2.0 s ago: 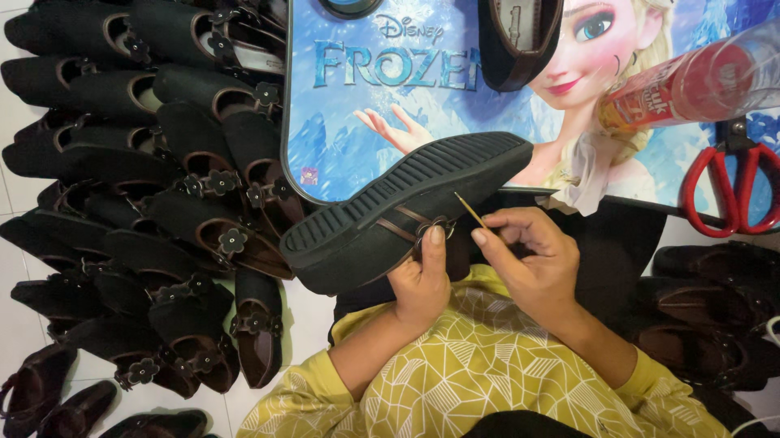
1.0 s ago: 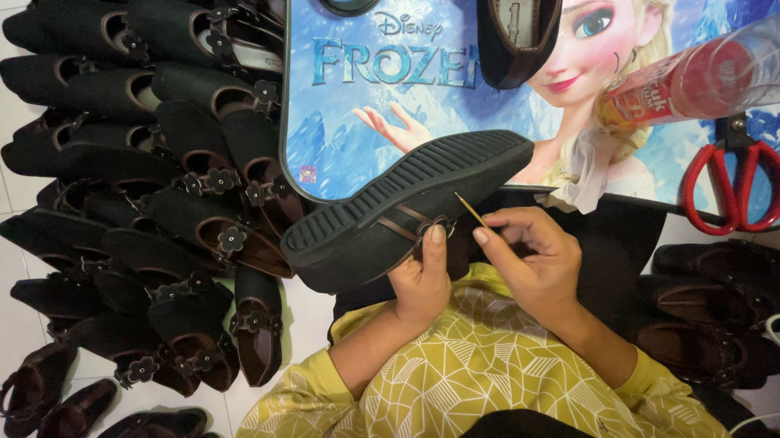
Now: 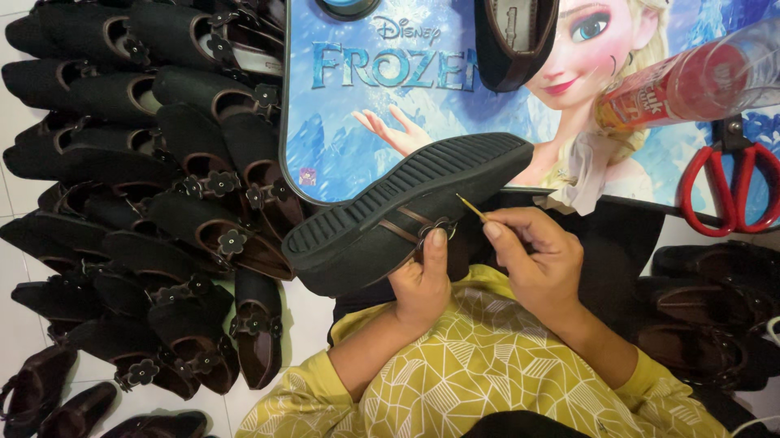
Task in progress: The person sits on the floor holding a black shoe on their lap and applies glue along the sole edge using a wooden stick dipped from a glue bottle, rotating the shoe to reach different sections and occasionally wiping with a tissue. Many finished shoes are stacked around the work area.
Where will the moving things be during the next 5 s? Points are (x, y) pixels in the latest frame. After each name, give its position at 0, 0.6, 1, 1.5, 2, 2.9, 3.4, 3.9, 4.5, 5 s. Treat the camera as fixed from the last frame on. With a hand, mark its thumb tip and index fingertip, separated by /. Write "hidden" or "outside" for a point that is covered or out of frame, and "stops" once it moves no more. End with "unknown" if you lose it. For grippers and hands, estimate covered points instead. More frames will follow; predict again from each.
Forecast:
thin wooden glue stick: (479, 215) (475, 216) (484, 210) (479, 214) (476, 213) (470, 206) (489, 201) (489, 209) (494, 210) (495, 208)
left hand: (438, 235)/(430, 216) (431, 232)/(429, 217) (433, 233)/(430, 215) (432, 232)/(433, 219) (431, 231)/(433, 216) (428, 229)/(426, 207) (425, 226)/(426, 209) (417, 213)/(428, 203) (423, 212)/(435, 202) (437, 219)/(443, 204)
right hand: (493, 228)/(491, 220) (482, 227)/(490, 214) (495, 223)/(482, 224) (491, 225)/(489, 214) (489, 224)/(486, 215) (481, 216)/(483, 212) (498, 212)/(494, 208) (489, 220)/(501, 209) (498, 216)/(504, 203) (504, 216)/(506, 205)

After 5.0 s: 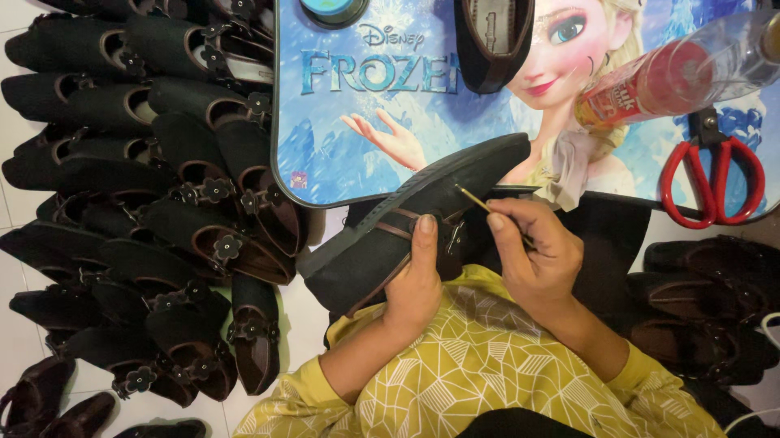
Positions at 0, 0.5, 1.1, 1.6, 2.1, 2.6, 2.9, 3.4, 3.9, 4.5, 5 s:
left hand: (429, 220)/(435, 206) (432, 222)/(439, 208) (434, 224)/(440, 209) (434, 224)/(440, 213) (436, 225)/(442, 208) (441, 227)/(445, 213) (447, 231)/(449, 212) (453, 232)/(457, 223) stops
right hand: (494, 216)/(496, 205) (491, 220)/(494, 210) (490, 227)/(496, 217) (491, 223)/(495, 214) (492, 221)/(497, 214) (493, 223)/(498, 215) (501, 222)/(505, 215) (501, 222)/(506, 213) (501, 224)/(507, 215) (505, 220)/(511, 214) (501, 224)/(505, 218)

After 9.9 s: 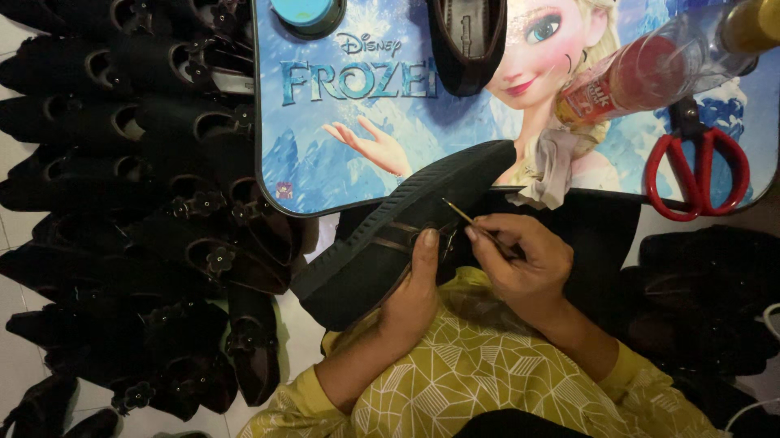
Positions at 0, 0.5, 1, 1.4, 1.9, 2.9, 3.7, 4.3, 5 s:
thin wooden glue stick: (475, 225) (479, 224) (484, 215) (477, 223) (483, 218) (483, 212) (483, 214) (488, 213) (488, 207)
right hand: (477, 227)/(488, 219) (481, 226)/(491, 216) (486, 224)/(494, 219) (488, 227)/(495, 219) (490, 224)/(498, 217) (497, 215)/(495, 214) stops

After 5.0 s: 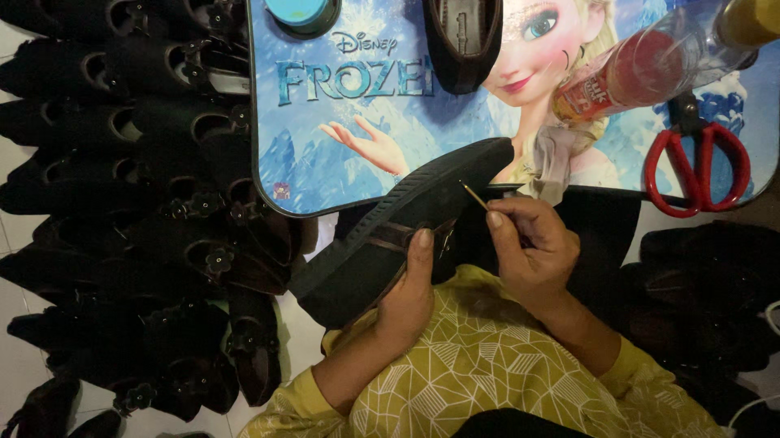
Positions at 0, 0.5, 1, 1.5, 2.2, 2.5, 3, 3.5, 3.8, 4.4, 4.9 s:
thin wooden glue stick: (485, 206) (489, 198) (483, 206) (491, 199) (466, 226) (476, 219) (473, 220) (468, 226) (476, 216) (470, 225) (471, 225)
right hand: (493, 217)/(495, 210) (496, 213)/(497, 205) (490, 218)/(492, 211) (497, 211)/(499, 204) (479, 231)/(482, 222) (486, 227)/(488, 220) (490, 225)/(486, 218) (485, 225)/(485, 218) (489, 224)/(488, 217) (486, 230)/(486, 223) (476, 232)/(485, 229)

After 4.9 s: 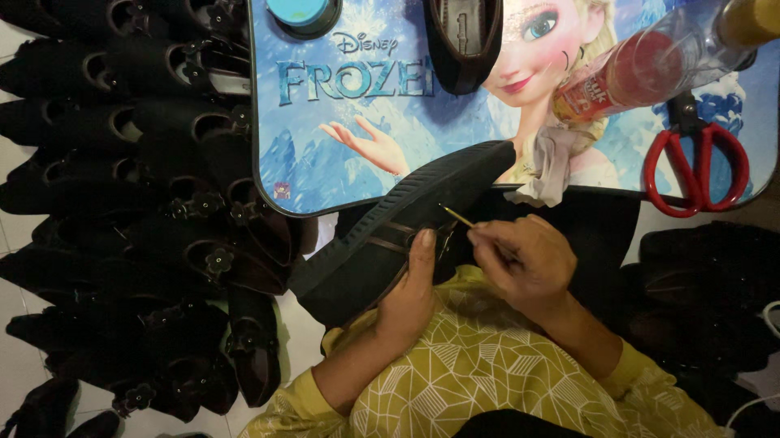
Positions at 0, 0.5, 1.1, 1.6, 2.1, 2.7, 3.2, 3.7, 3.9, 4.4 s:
black shoe with flower strap: (399, 227) (399, 228) (399, 228) (400, 228) (400, 230) (401, 231) (403, 231) (394, 200) (405, 199) (405, 200)
thin wooden glue stick: (470, 225) (477, 221) (485, 213) (482, 213) (483, 215) (479, 222) (481, 223) (505, 217) (496, 220) (488, 226)
left hand: (432, 240)/(432, 228) (431, 238)/(434, 228) (431, 237)/(434, 225) (432, 238)/(435, 226) (432, 236)/(436, 223) (434, 238)/(438, 227) (434, 239)/(438, 229) (427, 215)/(416, 180) (447, 241)/(441, 214) (446, 238)/(441, 217)
right hand: (476, 232)/(484, 229) (476, 230)/(485, 226) (491, 226)/(499, 219) (486, 220)/(493, 209) (495, 221)/(498, 214) (494, 226)/(496, 219) (493, 229)/(494, 222) (521, 226)/(525, 216) (510, 227)/(513, 219) (502, 232)/(503, 225)

